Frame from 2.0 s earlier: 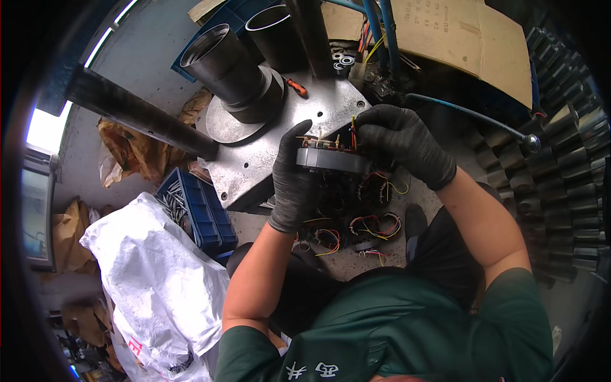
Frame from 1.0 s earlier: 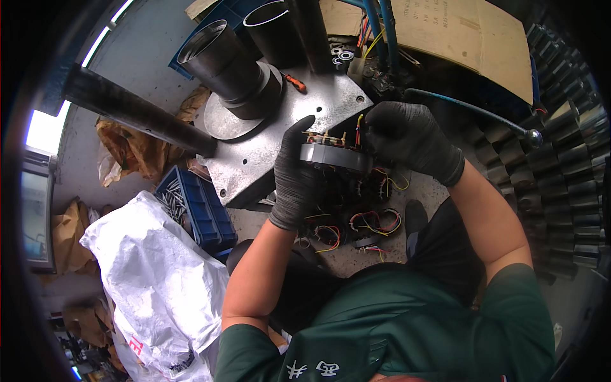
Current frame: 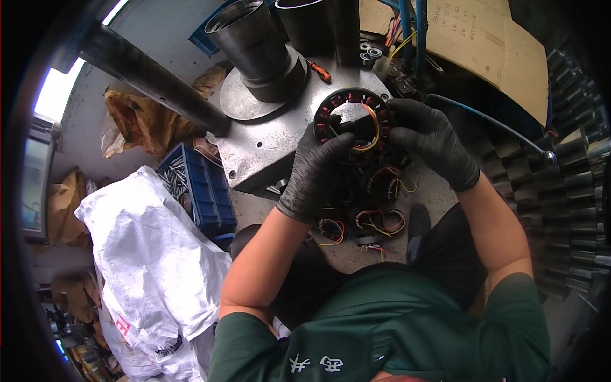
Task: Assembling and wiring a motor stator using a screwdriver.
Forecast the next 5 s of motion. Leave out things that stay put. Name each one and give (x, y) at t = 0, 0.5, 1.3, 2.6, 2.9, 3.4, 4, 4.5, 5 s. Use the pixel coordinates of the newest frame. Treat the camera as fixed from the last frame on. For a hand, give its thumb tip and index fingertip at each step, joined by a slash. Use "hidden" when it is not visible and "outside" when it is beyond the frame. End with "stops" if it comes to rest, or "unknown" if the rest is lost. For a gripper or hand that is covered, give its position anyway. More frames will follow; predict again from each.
motor stator ring with colored wires: (354, 123) (362, 118) (365, 115) (376, 145) (371, 145) (391, 130) (339, 126) (311, 117) (318, 112)
orange-handled screwdriver: (318, 70) (318, 70) (318, 70) (318, 70) (318, 70) (318, 70) (318, 70) (343, 74) (378, 83)
left hand: (351, 135)/(355, 113) (350, 133)/(358, 117) (361, 151)/(353, 110) (382, 179)/(380, 146) (375, 178)/(374, 152) (311, 139)/(297, 110) (320, 133)/(306, 111) (299, 113)/(290, 90) (310, 101)/(306, 78)
right hand: (392, 136)/(382, 109) (401, 125)/(389, 104) (412, 123)/(398, 94) (362, 181)/(352, 163) (355, 189)/(345, 160) (371, 156)/(358, 143) (347, 125)/(335, 107) (328, 72)/(325, 64) (375, 91)/(375, 78)

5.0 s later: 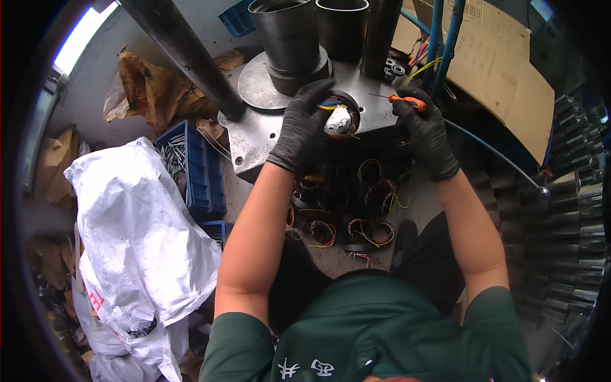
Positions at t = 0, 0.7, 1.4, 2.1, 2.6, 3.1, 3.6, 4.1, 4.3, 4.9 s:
motor stator ring with colored wires: (337, 116) (340, 112) (339, 112) (331, 124) (327, 124) (330, 125) (332, 123) (331, 125) (330, 124) (295, 102)
orange-handled screwdriver: (401, 100) (416, 111) (409, 116) (389, 123) (383, 128) (375, 132) (381, 137) (405, 112) (407, 112) (367, 131)
left hand: (332, 104)/(332, 81) (335, 90)/(328, 85) (333, 86)/(325, 84) (316, 95)/(315, 104) (315, 100)/(309, 100) (318, 101)/(312, 98) (319, 100)/(312, 97) (313, 120)/(287, 105) (329, 129)/(299, 117) (274, 101)/(276, 100)
right hand: (396, 107)/(397, 95) (406, 116)/(409, 103) (399, 121)/(399, 113) (381, 127)/(384, 118) (375, 132)/(375, 120) (362, 133)/(362, 123) (369, 139)/(367, 125) (397, 111)/(393, 106) (399, 112)/(396, 105) (368, 129)/(364, 127)

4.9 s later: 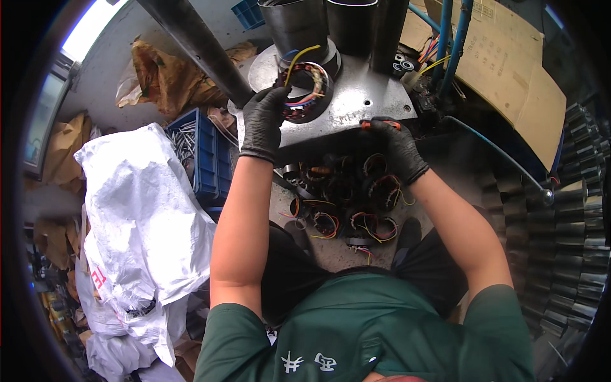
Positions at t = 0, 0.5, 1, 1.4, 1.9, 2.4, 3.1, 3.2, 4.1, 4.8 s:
motor stator ring with colored wires: (305, 92) (306, 104) (335, 104) (347, 103) (350, 102) (350, 102) (350, 99) (350, 99) (366, 107) (360, 105)
orange-handled screwdriver: (374, 124) (378, 139) (390, 128) (392, 124) (392, 125) (377, 147) (392, 128) (391, 128) (392, 107) (391, 112)
left hand: (283, 90)/(286, 89) (303, 92)/(289, 81) (336, 95)/(334, 72) (341, 88)/(343, 72) (340, 85)/(346, 70) (337, 86)/(344, 73) (336, 82)/(347, 70) (336, 82)/(347, 71) (363, 89)/(374, 80) (356, 82)/(367, 74)
right hand: (376, 122)/(372, 120) (385, 134)/(377, 132) (383, 135)/(383, 121) (383, 127)/(385, 116) (382, 130)/(385, 118) (370, 145)/(371, 131) (384, 133)/(385, 120) (383, 134)/(384, 120) (385, 127)/(382, 118) (382, 121)/(380, 112)

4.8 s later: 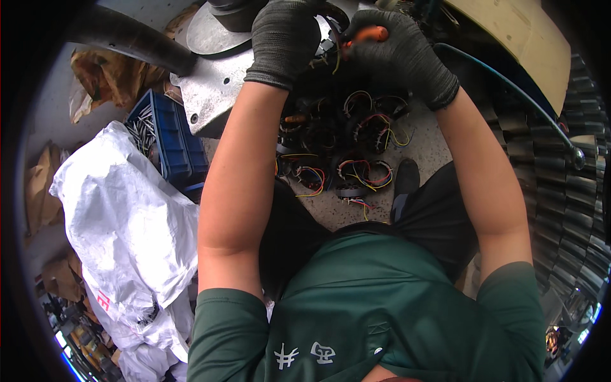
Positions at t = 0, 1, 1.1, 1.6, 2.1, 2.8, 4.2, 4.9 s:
motor stator ring with colored wires: (320, 34) (308, 32) (306, 31) (311, 34) (301, 33) (152, 125) (144, 212) (147, 190)
orange-handled screwdriver: (363, 36) (366, 61) (365, 60) (366, 59) hidden hidden hidden hidden
left hand: (308, 8)/outside (291, 14)/outside (287, 16)/outside (292, 18)/(298, 1) (317, 28)/(310, 3) (144, 117)/(128, 110) (135, 226)/(140, 221) (134, 204)/(133, 196)
right hand: (351, 49)/(347, 38) (355, 69)/(353, 51) (355, 69)/(351, 50) (357, 68)/(356, 52) (312, 114)/(288, 94) (318, 90)/(307, 79) (338, 123)/(329, 124) (344, 104)/(343, 108)

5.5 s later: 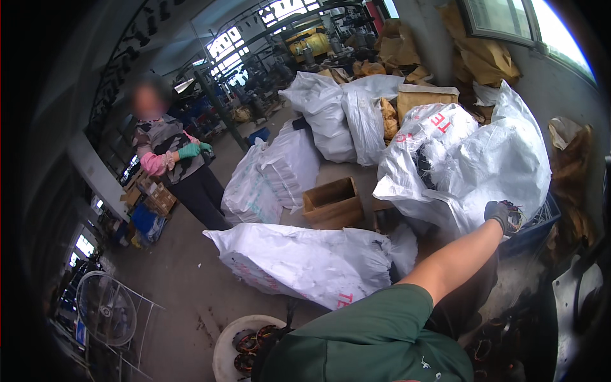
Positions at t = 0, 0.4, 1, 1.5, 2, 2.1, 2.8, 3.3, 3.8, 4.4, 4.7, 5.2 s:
motor stator ring with colored wires: (509, 217) (510, 219) (517, 220) (519, 219) (522, 221) (519, 221) (531, 225) (530, 229) (523, 223) (532, 228) (531, 226) (533, 234)
left hand: (504, 204)/(508, 204) (506, 205)/(510, 205) (511, 206)/(514, 205) (513, 208)/(517, 208) (514, 208)/(517, 210) (511, 206)/(514, 207) (519, 211)/(522, 212) (523, 215)/(526, 213) (514, 210)/(515, 208) (524, 211)/(524, 212) (521, 209)/(521, 210) (529, 221)/(529, 218)
right hand: (503, 373)/(504, 366) (502, 371)/(501, 370) (509, 368)/(507, 370) (509, 373)/(506, 374) (501, 362)/(498, 362) (502, 356)/(499, 355) (502, 374)/(498, 372) (497, 374)/(493, 371) (493, 377)/(489, 374) (492, 379)/(490, 377) (501, 370)/(501, 368) outside/(501, 381)

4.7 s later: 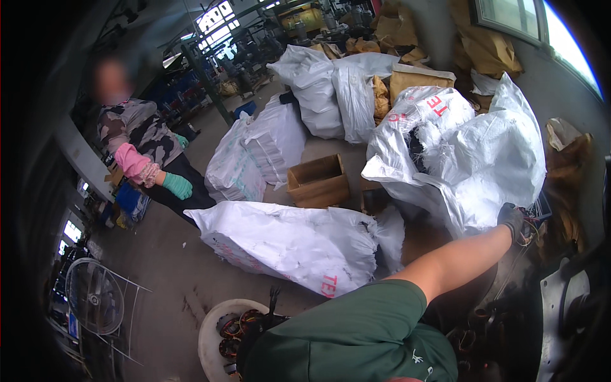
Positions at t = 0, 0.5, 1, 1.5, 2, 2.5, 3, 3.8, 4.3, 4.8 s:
motor stator ring with colored wires: (524, 226) (525, 234) (529, 234) (552, 263) (554, 341) (540, 357) (540, 350) (547, 368) (547, 368) (552, 349)
orange-handled screwdriver: hidden hidden hidden hidden hidden hidden hidden outside (534, 379) (548, 373)
left hand: (516, 208)/(515, 208) (522, 221)/(523, 218) (523, 218)/(525, 217) (550, 259)/(556, 245) (551, 339)/(569, 321) (535, 360)/(554, 342) (559, 296)/(560, 291) (551, 309)/(552, 301) (557, 335)/(572, 327) (560, 325)/(567, 323)
right hand: (482, 363)/(482, 361) (482, 377)/(481, 374) (480, 370)/(481, 364) (521, 351)/(526, 346) (543, 359)/(544, 357) (529, 370)/(531, 359) (538, 362)/(541, 352) outside/(543, 376) (543, 378)/(547, 364) (548, 362)/(550, 352)

